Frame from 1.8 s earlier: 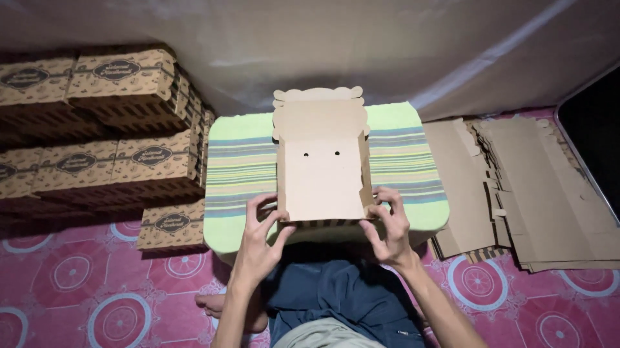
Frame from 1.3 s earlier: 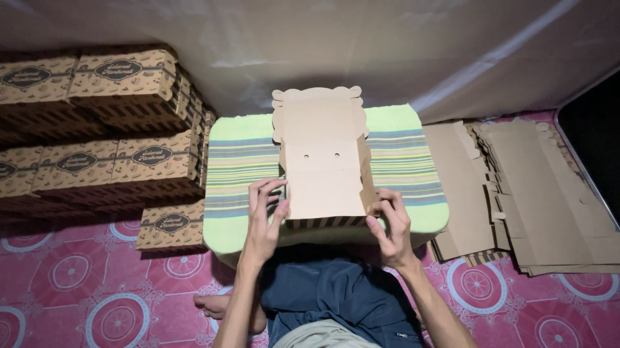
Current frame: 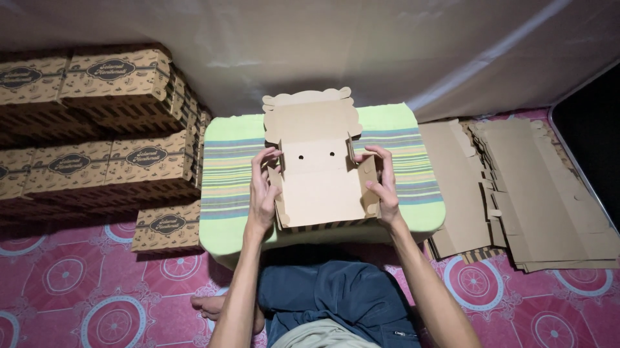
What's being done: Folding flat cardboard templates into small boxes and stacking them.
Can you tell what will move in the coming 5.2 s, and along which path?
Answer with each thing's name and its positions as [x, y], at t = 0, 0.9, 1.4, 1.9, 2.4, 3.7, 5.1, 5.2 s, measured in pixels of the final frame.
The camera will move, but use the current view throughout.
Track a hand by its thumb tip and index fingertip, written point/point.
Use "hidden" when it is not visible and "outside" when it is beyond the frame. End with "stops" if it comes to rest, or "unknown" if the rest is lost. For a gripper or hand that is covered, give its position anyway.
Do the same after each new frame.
brown cardboard box with striped sides and scalloped lid: [317, 162] [324, 169] [321, 172] stops
left hand: [281, 192]/[275, 148] [284, 160]/[284, 144] [286, 170]/[303, 151] [284, 172]/[303, 154] [285, 176]/[304, 158] [286, 176]/[304, 159] [286, 177]/[302, 158] [284, 174]/[298, 153]
right hand: [366, 186]/[367, 146] [358, 182]/[370, 147] [362, 174]/[364, 152] [370, 169]/[368, 159] [366, 174]/[367, 162] [359, 168]/[365, 157] stops

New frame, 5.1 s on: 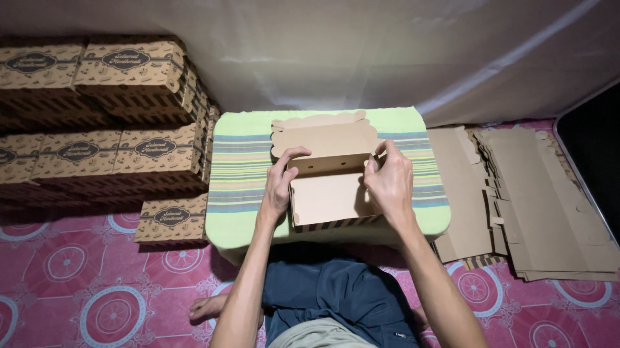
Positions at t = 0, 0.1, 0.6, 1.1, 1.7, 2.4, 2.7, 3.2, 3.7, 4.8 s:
brown cardboard box with striped sides and scalloped lid: [328, 171] [328, 171] [328, 170] [335, 167] [337, 166] stops
left hand: [295, 172]/[311, 154] [293, 169]/[308, 149] [289, 157]/[287, 132] [296, 159]/[285, 132] [296, 159]/[288, 137] [288, 162]/[278, 138] [301, 169]/[280, 136] [300, 168]/[279, 135] [299, 167]/[280, 135] [301, 171]/[285, 135]
right hand: [370, 163]/[375, 157] [369, 163]/[375, 152] [373, 165]/[373, 142] [377, 165]/[378, 144] [378, 162]/[375, 144] [311, 171]/[297, 154] [312, 172]/[299, 159] [308, 172]/[298, 157] [309, 175]/[299, 166] [303, 161]/[306, 170]

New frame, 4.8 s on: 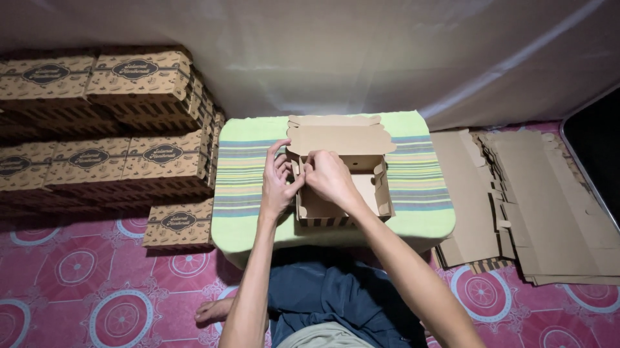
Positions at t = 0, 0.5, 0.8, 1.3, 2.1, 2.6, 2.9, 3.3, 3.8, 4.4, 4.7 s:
brown cardboard box with striped sides and scalloped lid: [342, 168] [343, 170] [344, 170] [323, 157] [339, 142] [333, 156] [330, 160] stops
left hand: [304, 176]/[288, 141] [296, 174]/[292, 143] [282, 166]/[282, 155] [280, 168]/[282, 150] [295, 179]/[293, 154] [295, 183]/[296, 163] [300, 198]/[299, 172] [341, 213]/[344, 179] [350, 215]/[353, 185] [366, 212]/[357, 185] [366, 211]/[356, 185]
right hand: [305, 166]/[309, 175] [313, 173]/[316, 182] [293, 185]/[304, 170] [344, 201]/[330, 188] [366, 129]/[364, 131] [370, 175]/[371, 167] [357, 190]/[360, 174] [341, 187]/[345, 165] [353, 188]/[353, 169] [369, 213]/[359, 189] [373, 200]/[360, 171]

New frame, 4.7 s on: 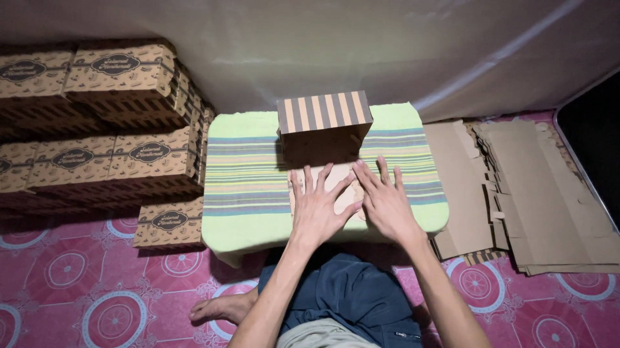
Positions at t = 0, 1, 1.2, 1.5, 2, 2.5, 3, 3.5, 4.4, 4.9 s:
left hand: [361, 206]/[351, 180] [340, 181]/[323, 163] [338, 192]/[318, 165] [338, 195]/[321, 167] [335, 176]/[317, 166] [340, 208]/[323, 178] [331, 169]/[312, 165] [340, 219]/[325, 188] [331, 252]/[329, 216] [295, 242]/[313, 219]
right hand: [369, 195]/[354, 165] [351, 184]/[350, 161] [351, 184]/[350, 162] [351, 185]/[349, 162] [352, 185]/[349, 161] [351, 184]/[349, 161] [351, 184]/[349, 160] [352, 183]/[350, 160] [364, 201]/[365, 167] [362, 219]/[359, 181]

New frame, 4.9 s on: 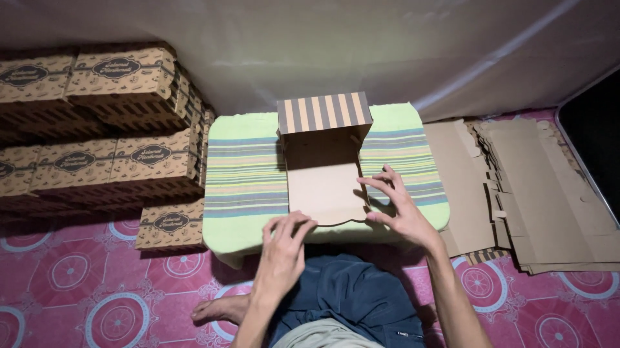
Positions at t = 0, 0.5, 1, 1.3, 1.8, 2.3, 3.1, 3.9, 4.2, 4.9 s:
left hand: [295, 245]/[313, 222] [297, 211]/[301, 195] [298, 210]/[293, 189] [286, 206]/[292, 185] [284, 206]/[284, 181] [287, 207]/[282, 179] [287, 208]/[278, 177] stops
right hand: [361, 220]/[358, 182] [364, 195]/[358, 184] [352, 194]/[357, 176] [295, 221]/[280, 203] [289, 215]/[287, 202] [288, 215]/[288, 204] [289, 215]/[288, 207] [292, 214]/[286, 206] [293, 214]/[286, 205] [298, 206]/[294, 204]

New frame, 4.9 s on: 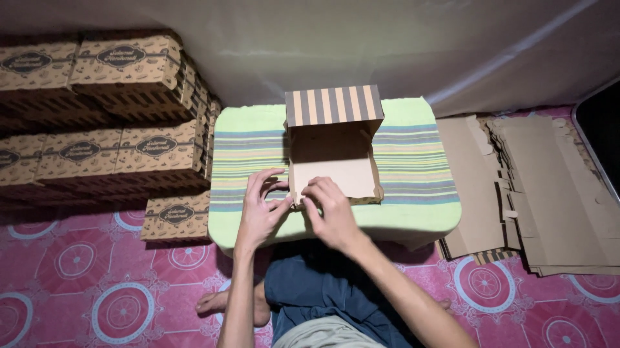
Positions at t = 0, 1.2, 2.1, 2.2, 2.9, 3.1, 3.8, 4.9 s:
left hand: [294, 200]/[285, 169] [303, 206]/[299, 204] [307, 199]/[291, 200] [309, 202]/[295, 201] [375, 202]/[372, 188] [374, 204]/[370, 191] stops
right hand: [305, 199]/[302, 197] [303, 201]/[310, 203] [377, 187]/[371, 181] [378, 188]/[371, 183] [380, 193]/[371, 191] [381, 192]/[371, 191] [374, 199]/[371, 190] [373, 200]/[373, 190]

